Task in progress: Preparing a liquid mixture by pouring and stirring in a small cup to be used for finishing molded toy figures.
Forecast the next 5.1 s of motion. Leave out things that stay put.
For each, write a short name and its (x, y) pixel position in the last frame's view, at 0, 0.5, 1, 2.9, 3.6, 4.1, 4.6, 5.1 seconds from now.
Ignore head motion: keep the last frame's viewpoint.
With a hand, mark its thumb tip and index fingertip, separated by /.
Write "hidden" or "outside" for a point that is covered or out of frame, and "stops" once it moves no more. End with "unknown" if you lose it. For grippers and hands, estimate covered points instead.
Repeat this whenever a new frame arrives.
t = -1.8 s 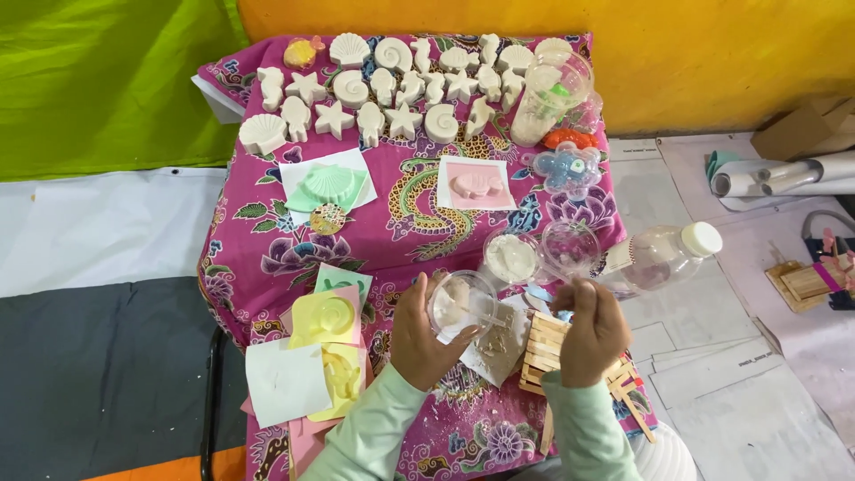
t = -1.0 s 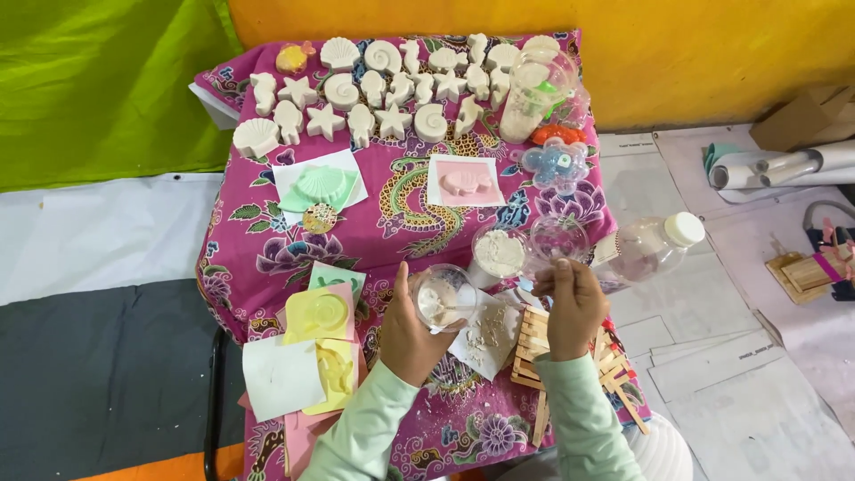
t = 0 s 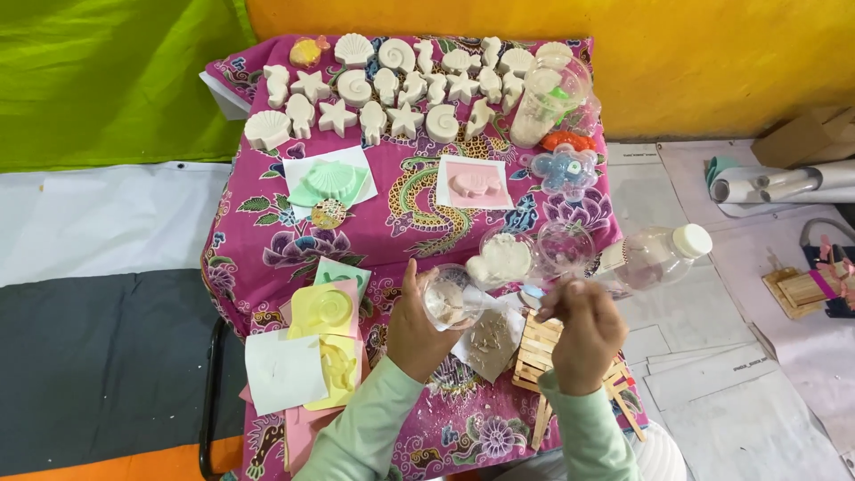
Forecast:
clear plastic water bottle: (640, 262) (640, 262) (640, 262) hidden (526, 402) (532, 366) (562, 367) (552, 364)
white bottle cap: (693, 240) (693, 240) (693, 240) (548, 402) (526, 362) (441, 267) (433, 334) (426, 384)
clear plastic powder spoon: (508, 286) (534, 271) hidden hidden hidden hidden hidden hidden
left hand: (470, 320)/(411, 260) (463, 323)/(402, 263) (460, 323)/(402, 260) (534, 433)/(575, 396) (511, 394)/(557, 340) (436, 284)/(454, 262) (444, 394)/(432, 358) (467, 328)/(386, 275)
right hand: (579, 283)/(567, 286) (574, 271)/(559, 273) (578, 275)/(584, 259) unknown

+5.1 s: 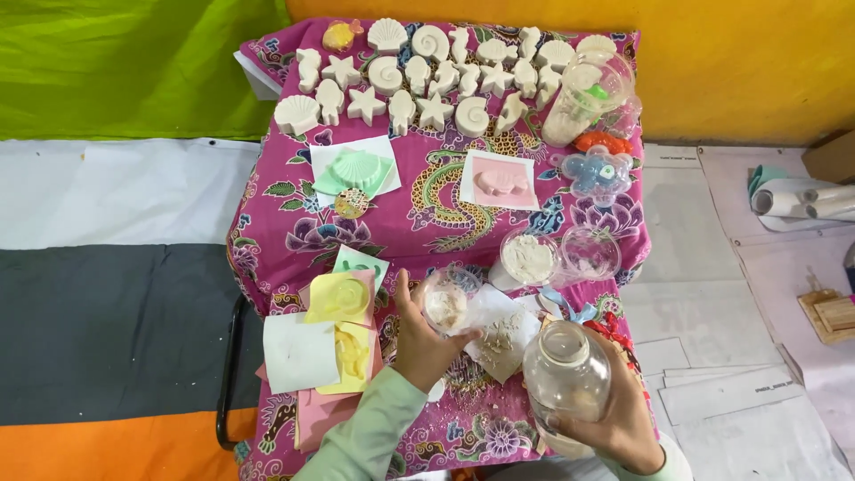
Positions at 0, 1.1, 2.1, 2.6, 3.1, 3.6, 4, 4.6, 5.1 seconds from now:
clear plastic mixing cup: (450, 301) (456, 361) (454, 364) (459, 363) (462, 364) stops
clear plastic water bottle: (568, 382) (565, 386) (573, 388) (581, 386) (584, 386) (589, 387) stops
left hand: (481, 336)/(401, 274) (479, 395)/(440, 310) (480, 396)/(440, 313) (481, 397)/(445, 314) (486, 397)/(450, 316) (489, 402)/(453, 319) stops
right hand: (549, 424)/(578, 332) (566, 436)/(549, 333) (582, 435)/(557, 337) (589, 437)/(567, 335) (597, 438)/(570, 332) (600, 440)/(573, 331) stops

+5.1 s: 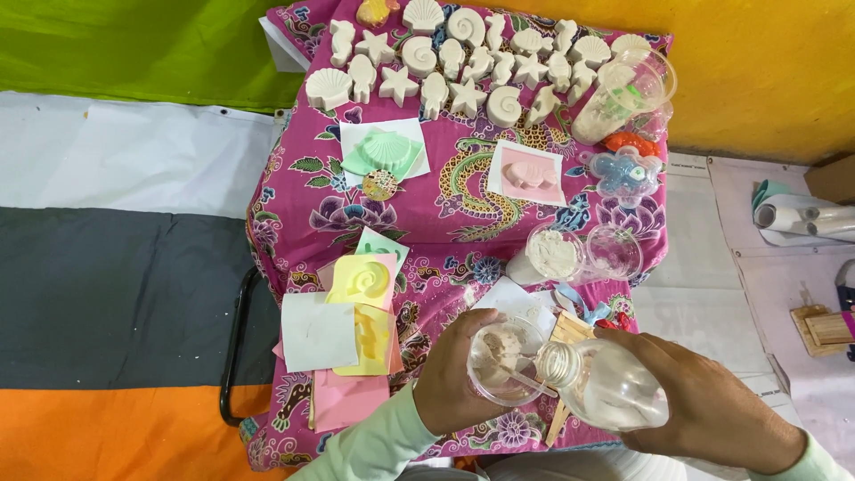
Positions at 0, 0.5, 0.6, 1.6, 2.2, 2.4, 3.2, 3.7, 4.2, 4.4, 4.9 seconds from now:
clear plastic mixing cup: (506, 361) (508, 361) (508, 362) (494, 330) (483, 305) (481, 299) (493, 303) stops
clear plastic water bottle: (617, 389) (618, 391) (618, 391) (756, 335) (704, 297) (713, 313) (646, 420) (560, 430) outside (641, 445) (754, 327)
white bottle cap: hidden hidden hidden hidden (460, 385) (460, 385) (473, 386) (590, 426) (729, 376) (774, 359) outside
left hand: (527, 396)/(494, 314) (529, 396)/(496, 314) (528, 396)/(496, 314) (512, 357)/(480, 288) (501, 333)/(458, 271) (499, 328)/(450, 266) (471, 397)/(473, 368) (601, 446)/(578, 386) outside outside (510, 355)/(433, 272)
right hand: (628, 442)/(605, 333) (632, 444)/(605, 334) (633, 446)/(605, 335) (720, 345)/(829, 317) (670, 287)/(764, 295) (683, 310)/(783, 312) (606, 446)/(678, 381) (524, 452)/(587, 388) outside/(550, 437) unknown

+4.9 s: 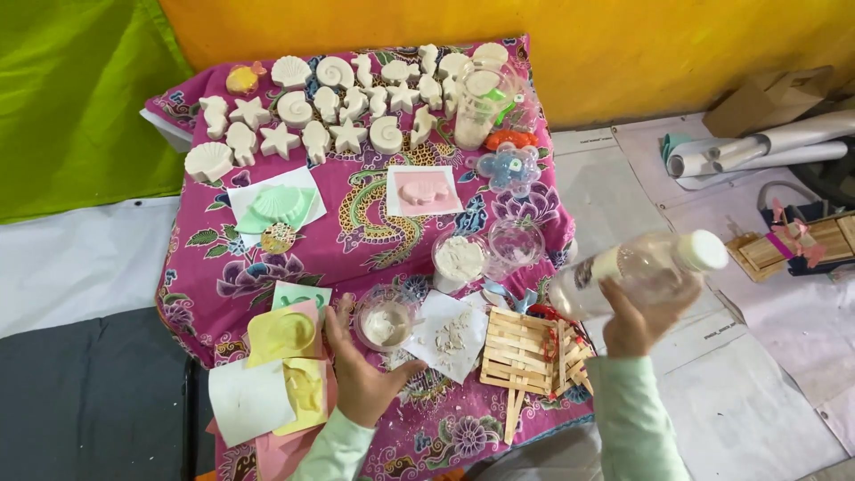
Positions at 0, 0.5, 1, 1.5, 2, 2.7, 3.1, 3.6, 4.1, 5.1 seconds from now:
clear plastic mixing cup: (386, 319) (390, 315) (389, 320) (392, 336) (394, 342) (396, 341) (402, 340) (403, 339) (403, 345) (407, 347)
clear plastic water bottle: (631, 275) (593, 254) stops
white bottle cap: (703, 250) (635, 228) stops
clear plastic stirring spoon: hidden hidden hidden (402, 336) (396, 338) (395, 357) (401, 347) stops
left hand: (426, 364)/(330, 307) (425, 333)/(332, 299) (424, 333)/(332, 301) (431, 351)/(347, 315) (429, 353)/(346, 317) (431, 350)/(362, 313) (435, 353)/(380, 314) (433, 352)/(386, 318) (436, 352)/(387, 322) (442, 357)/(392, 323)
right hand: (607, 285)/(682, 258) (563, 261)/(636, 240) (588, 280)/(654, 262) (414, 371)/(410, 339) (403, 351)/(397, 331) (417, 368)/(403, 360) (422, 356)/(409, 352) (422, 357)/(416, 354) (425, 372)/(413, 367) (425, 364)/(412, 358)

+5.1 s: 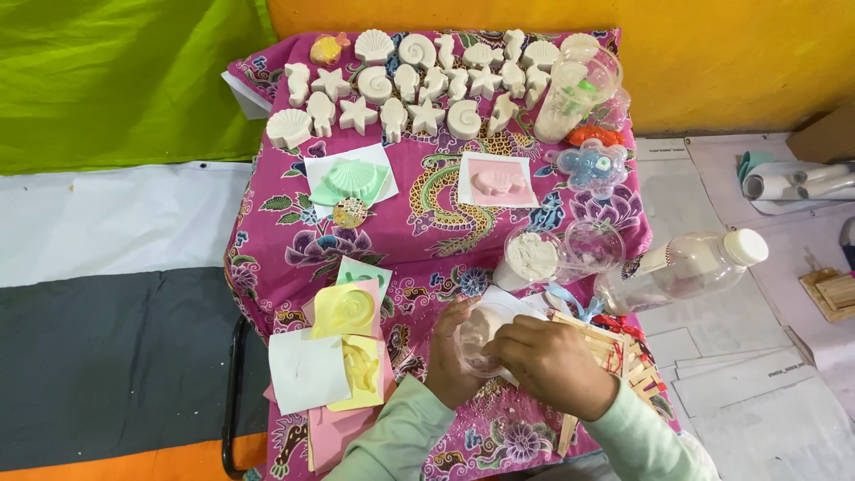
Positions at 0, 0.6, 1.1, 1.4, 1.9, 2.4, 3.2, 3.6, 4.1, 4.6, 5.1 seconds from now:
clear plastic mixing cup: (482, 338) (481, 338) (479, 334) (482, 339) (479, 331) (453, 309) (452, 299) stops
clear plastic water bottle: (675, 271) (675, 271) (675, 271) (675, 271) (675, 271) (678, 269) (639, 396) (570, 422) (544, 384) (542, 374) (549, 362)
white bottle cap: (747, 246) (747, 246) (747, 246) (747, 246) (747, 246) (743, 243) (661, 357) (605, 419) (533, 371) (520, 350) (390, 295)
clear plastic stirring spoon: (481, 343) (488, 334) (471, 343) (487, 335) (486, 319) hidden hidden hidden hidden hidden hidden
left hand: (512, 353)/(468, 312) (505, 341)/(469, 322) (499, 345)/(461, 316) (506, 351)/(464, 314) (513, 344)/(460, 299) (491, 332)/(423, 287) (609, 417)/(638, 343) (562, 434)/(615, 383) (560, 411)/(536, 331) (521, 376)/(536, 313) (404, 319)/(405, 270)
right hand: (502, 358)/(491, 350) (505, 334)/(496, 332) (492, 361)/(479, 355) (509, 357)/(494, 347) (497, 355)/(502, 321) (639, 286)/(741, 269) (643, 418)/(651, 324) (589, 468)/(561, 356) (526, 428)/(548, 324) (530, 419)/(548, 320) (541, 413)/(553, 314)

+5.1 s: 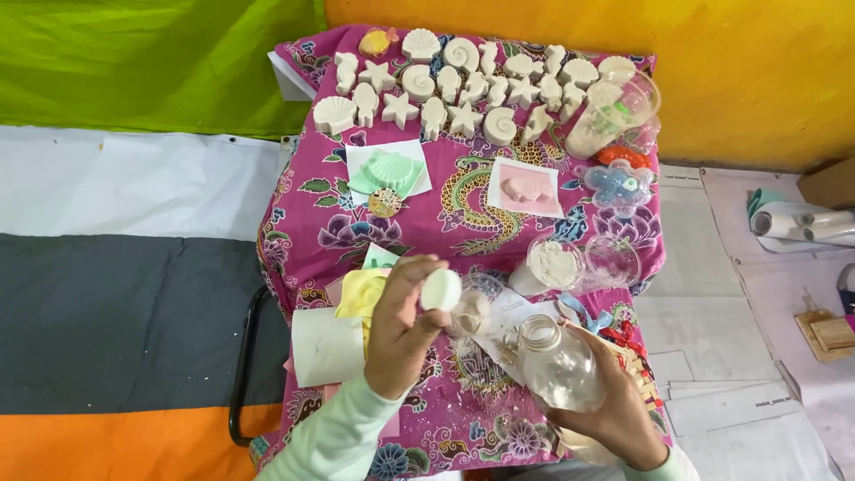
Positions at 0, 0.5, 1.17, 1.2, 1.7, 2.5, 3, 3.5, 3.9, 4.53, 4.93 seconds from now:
clear plastic water bottle: (562, 373) (555, 361) (550, 356) (549, 356) (549, 354) (550, 354) (550, 354) (547, 357) (542, 385) (666, 391) (752, 395)
white bottle cap: (441, 290) (376, 304) (360, 302) (359, 302) (357, 300) (362, 299) (363, 299) (402, 307) (517, 346) (752, 373) outside
left hand: (447, 315)/(446, 268) (389, 323)/(386, 287) (375, 321)/(371, 287) (375, 320)/(371, 287) (372, 319)/(368, 286) (379, 318)/(374, 286) (379, 318)/(376, 286) (419, 328)/(418, 293) (534, 370)/(518, 323) outside (543, 400)/(465, 297)
right hand: (549, 421)/(569, 328) (551, 407)/(568, 323) (548, 400)/(557, 316) (549, 400)/(557, 316) (550, 399)/(559, 314) (555, 401)/(560, 313) (555, 402)/(560, 312) (538, 403)/(560, 316) (522, 424)/(558, 342) outside (737, 435)/(785, 356)

